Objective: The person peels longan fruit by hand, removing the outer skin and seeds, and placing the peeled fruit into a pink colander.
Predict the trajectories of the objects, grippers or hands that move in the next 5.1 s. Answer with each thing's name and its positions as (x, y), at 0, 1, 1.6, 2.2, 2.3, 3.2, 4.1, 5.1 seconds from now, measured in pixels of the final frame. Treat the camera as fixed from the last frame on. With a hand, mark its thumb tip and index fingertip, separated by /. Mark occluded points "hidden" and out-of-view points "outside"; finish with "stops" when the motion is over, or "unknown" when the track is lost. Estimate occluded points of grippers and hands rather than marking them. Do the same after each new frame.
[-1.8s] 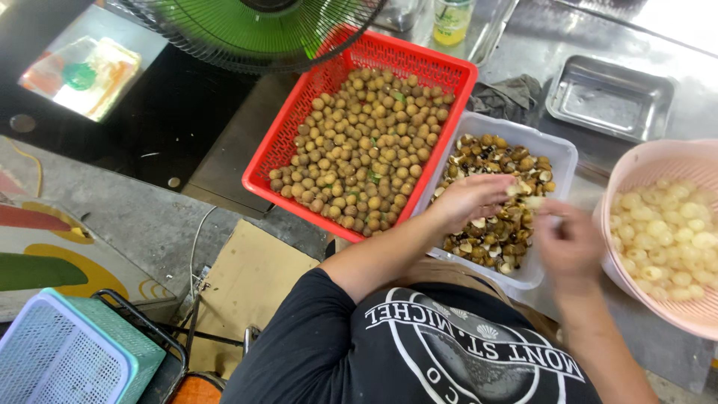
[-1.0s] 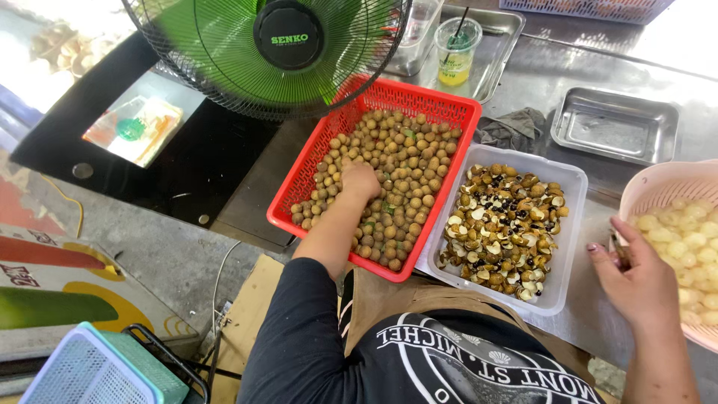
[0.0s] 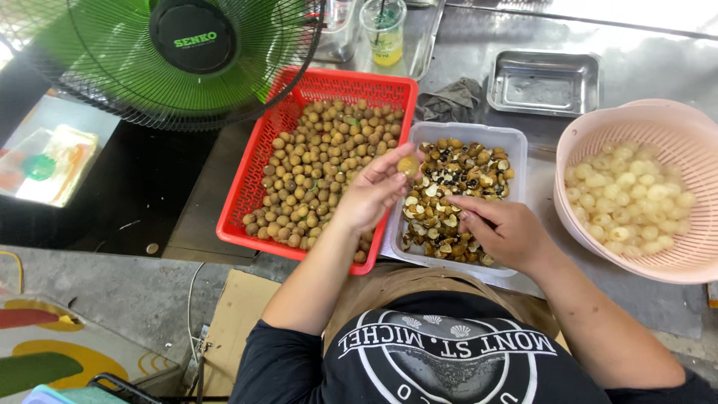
small metal peeling knife: (471, 213) hidden (470, 181) (470, 189) (465, 186) (515, 211) hidden hidden
longan fruit: (408, 166) (440, 188) (437, 178) (445, 176) (443, 177) (445, 190) (447, 201) (445, 193)
left hand: (402, 177)/(410, 148) (437, 183)/(448, 185) (429, 174)/(449, 173) (444, 186)/(442, 160) (445, 185)/(443, 161) (443, 187)/(448, 180) (445, 182)/(438, 208) (436, 175)/(443, 208)
right hand: (467, 218)/(453, 198) (456, 199)/(446, 178) (470, 190)/(469, 172) (465, 190)/(459, 178) (464, 189)/(462, 179) (460, 198)/(468, 198) (457, 209)/(463, 215) (458, 205)/(464, 212)

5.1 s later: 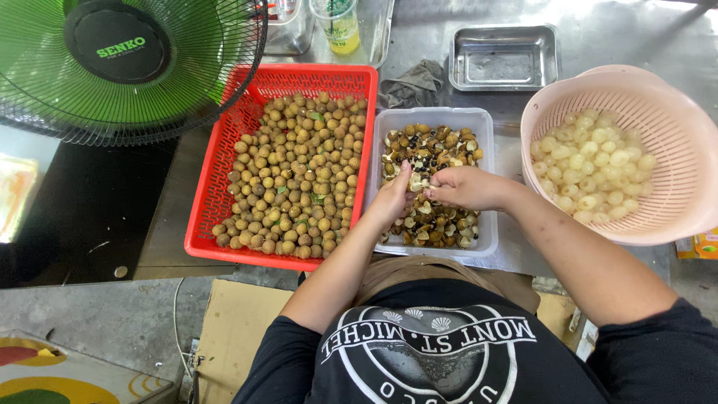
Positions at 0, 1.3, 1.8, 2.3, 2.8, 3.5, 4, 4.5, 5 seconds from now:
small metal peeling knife: hidden (438, 167) (453, 158) (454, 158) (455, 158) (504, 159) (506, 168) (508, 179) (511, 195)
longan fruit: (416, 183) (414, 171) (412, 164) (413, 169) (417, 171) (480, 151) hidden hidden hidden
left hand: (404, 165)/(416, 198) (411, 181)/(413, 156) (401, 169)/(410, 153) (400, 168)/(405, 156) (407, 175)/(413, 165) (404, 170)/(408, 158) (275, 164)/(267, 161) (321, 152)/(327, 142) (389, 169)/(404, 155)
right hand: (430, 194)/(437, 200) (428, 174)/(425, 159) (431, 161)/(427, 158) (428, 178)/(431, 161) (434, 166)/(437, 163) (488, 165)/(498, 156) (567, 194)/(578, 179) (474, 210)/(457, 210) (423, 193)/(402, 157)

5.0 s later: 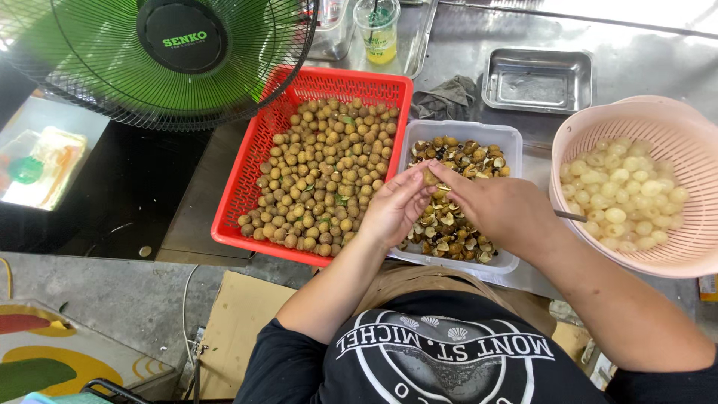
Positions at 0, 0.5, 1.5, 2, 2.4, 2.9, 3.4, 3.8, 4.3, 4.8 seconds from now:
small metal peeling knife: (538, 206) (529, 200) (460, 179) (459, 187) (530, 217) (539, 211) (493, 208) (467, 207) (476, 178) (477, 180)
longan fruit: (431, 176) (430, 182) (434, 178) (439, 179) (437, 197) (452, 203) (462, 214) (453, 204) (450, 181) (445, 182)
left hand: (417, 174)/(433, 163) (422, 180)/(431, 171) (429, 185)/(434, 165) (436, 188)/(435, 163) (433, 177)/(437, 190) (445, 197)/(449, 197) (461, 202)/(457, 218) (445, 187)/(457, 204) (442, 193)/(445, 175) (440, 198)/(444, 179)
right hand: (451, 198)/(434, 162) (455, 195)/(435, 170) (460, 190)/(460, 172) (458, 192)/(456, 183) (456, 206)/(463, 205) (469, 210)/(471, 206) (475, 218)/(481, 227) (469, 208)/(460, 219) (464, 189)/(469, 179) (459, 186)/(456, 182)

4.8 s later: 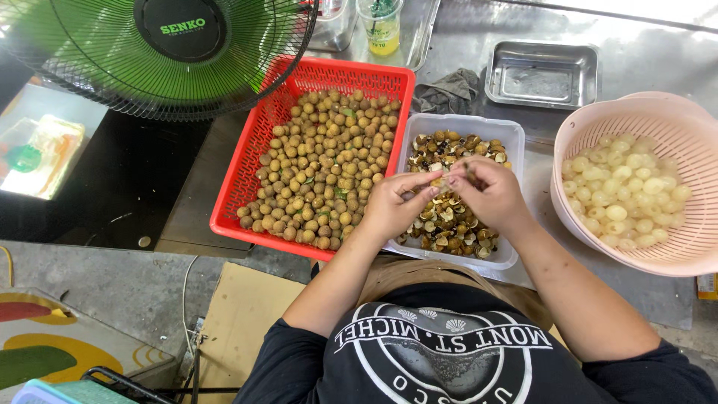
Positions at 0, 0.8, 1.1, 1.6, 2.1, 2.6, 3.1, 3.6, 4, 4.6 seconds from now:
small metal peeling knife: (471, 175) (473, 193) (473, 200) hidden hidden hidden (534, 204) (529, 197) (493, 190) (450, 181)
longan fruit: (439, 177) (446, 184) (450, 200) (451, 196) hidden hidden hidden hidden hidden hidden
longan fruit: hidden hidden hidden hidden hidden (385, 145) (427, 183) (424, 185) (439, 209) (431, 172)
left hand: (434, 193)/(438, 174) (439, 196)/(441, 176) (445, 203)/(452, 192) (443, 188)/(450, 185) (383, 165)/(390, 157) (384, 152)/(392, 141) (416, 173)/(432, 168) (418, 173)/(435, 180) (436, 195)/(452, 206) (421, 172)/(434, 158)
right hand: (453, 181)/(450, 177) (464, 203)/(469, 194) (453, 205)/(453, 191) (462, 200)/(462, 191) (606, 170)/(601, 163) (501, 214)/(486, 202) (454, 198)/(433, 167) (455, 196)/(425, 171) (478, 163)/(460, 142) (458, 187)/(451, 177)

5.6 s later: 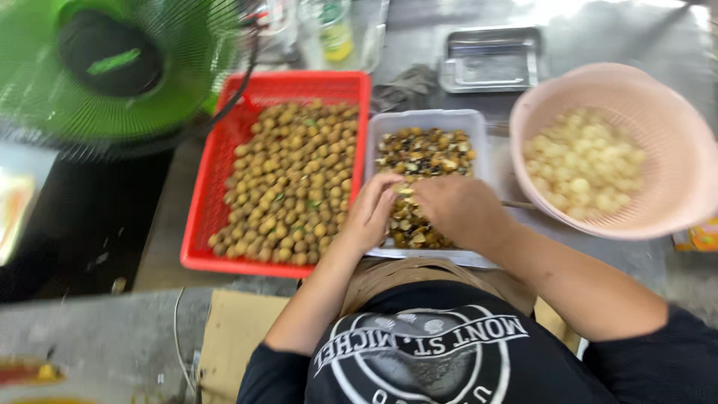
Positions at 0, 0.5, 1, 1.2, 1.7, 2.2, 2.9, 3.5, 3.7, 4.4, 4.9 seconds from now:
small metal peeling knife: (494, 201) (473, 209) (425, 207) (409, 206) (429, 176) (422, 178) (437, 188) hidden hidden hidden hidden
longan fruit: (404, 193) (387, 213) (404, 214) (399, 204) (402, 190) (404, 187) (422, 184) (587, 140) hidden hidden hidden
left hand: (387, 189)/(398, 184) (384, 191)/(390, 223) (391, 199)/(399, 209) (383, 190)/(397, 197) (393, 191)/(402, 181) (396, 189)/(401, 178) (409, 190)/(413, 181) (358, 155)/(357, 142) (353, 159)/(354, 142) (341, 151)/(344, 144) (364, 161)/(370, 155)
right hand: (417, 201)/(422, 198) (417, 223)/(411, 212) (414, 217)/(419, 230) (409, 209)/(408, 223) (418, 188)/(415, 185) (413, 184)/(414, 177) (415, 192)/(422, 176) (562, 137)/(568, 129) (537, 152)/(550, 140) (507, 198)/(496, 189) (424, 202)/(407, 179)

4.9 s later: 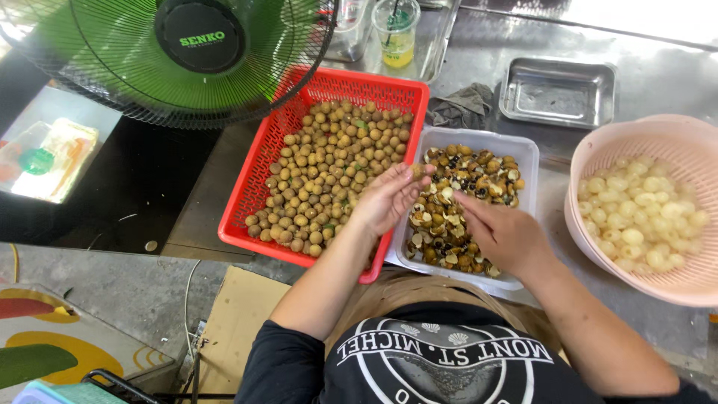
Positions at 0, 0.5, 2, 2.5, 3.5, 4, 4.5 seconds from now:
small metal peeling knife: hidden (551, 225) (469, 201) (540, 231) (477, 212) (455, 205) (466, 199)
longan fruit: (418, 171) (437, 187) (449, 189) (450, 206) (442, 222) (436, 202) (448, 200)
left hand: (410, 170)/(415, 165) (432, 191)/(443, 177) (443, 197)/(449, 178) (441, 197)/(448, 196) (435, 196)/(436, 224) (429, 190)/(440, 206) (446, 204)/(450, 188)
right hand: (467, 220)/(453, 195) (463, 212)/(445, 180) (465, 203)/(465, 196) (463, 214)/(471, 212) (452, 227)/(453, 237) (453, 213)/(455, 225) (454, 204)/(456, 193)

